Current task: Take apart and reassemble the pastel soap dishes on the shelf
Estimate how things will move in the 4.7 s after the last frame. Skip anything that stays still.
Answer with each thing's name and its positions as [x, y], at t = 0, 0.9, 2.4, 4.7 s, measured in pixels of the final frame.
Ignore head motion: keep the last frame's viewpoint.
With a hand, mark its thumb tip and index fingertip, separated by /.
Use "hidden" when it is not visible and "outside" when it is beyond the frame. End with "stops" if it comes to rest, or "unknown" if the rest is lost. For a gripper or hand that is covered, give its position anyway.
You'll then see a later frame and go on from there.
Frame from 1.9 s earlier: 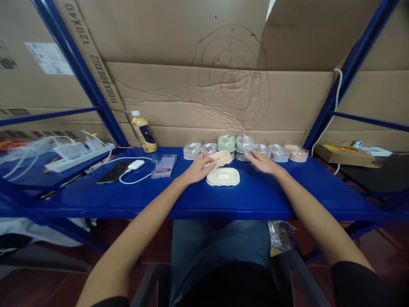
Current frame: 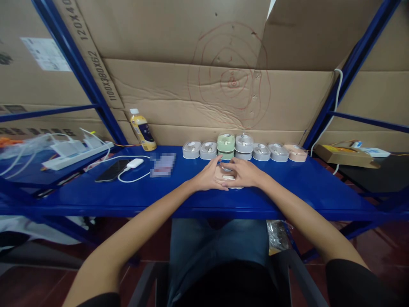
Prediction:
pink soap dish lid: [228, 172] [226, 173] [244, 170] [298, 144]
soap dish base with cream insert: [228, 183] [227, 184] [243, 178] [297, 151]
left hand: [229, 191]/[225, 153] [228, 192]/[224, 156] [224, 186]/[223, 158] [136, 166]/[132, 170]
right hand: [223, 186]/[220, 167] [223, 187]/[220, 164] [246, 181]/[243, 157] [253, 153]/[260, 144]

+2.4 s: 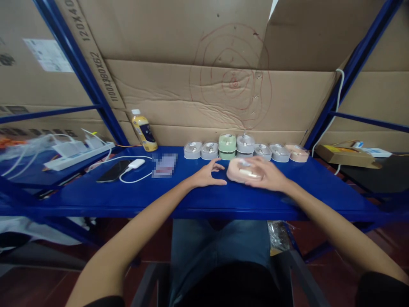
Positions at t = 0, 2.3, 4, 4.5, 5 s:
pink soap dish lid: [245, 170] [299, 144] stops
soap dish base with cream insert: [245, 178] [298, 151] stops
left hand: [225, 186]/[224, 158] [137, 166]/[133, 170] [136, 166]/[132, 169] [136, 166]/[132, 166] unknown
right hand: [247, 181]/[244, 157] [255, 153]/[261, 144] [237, 147]/[250, 140] stops

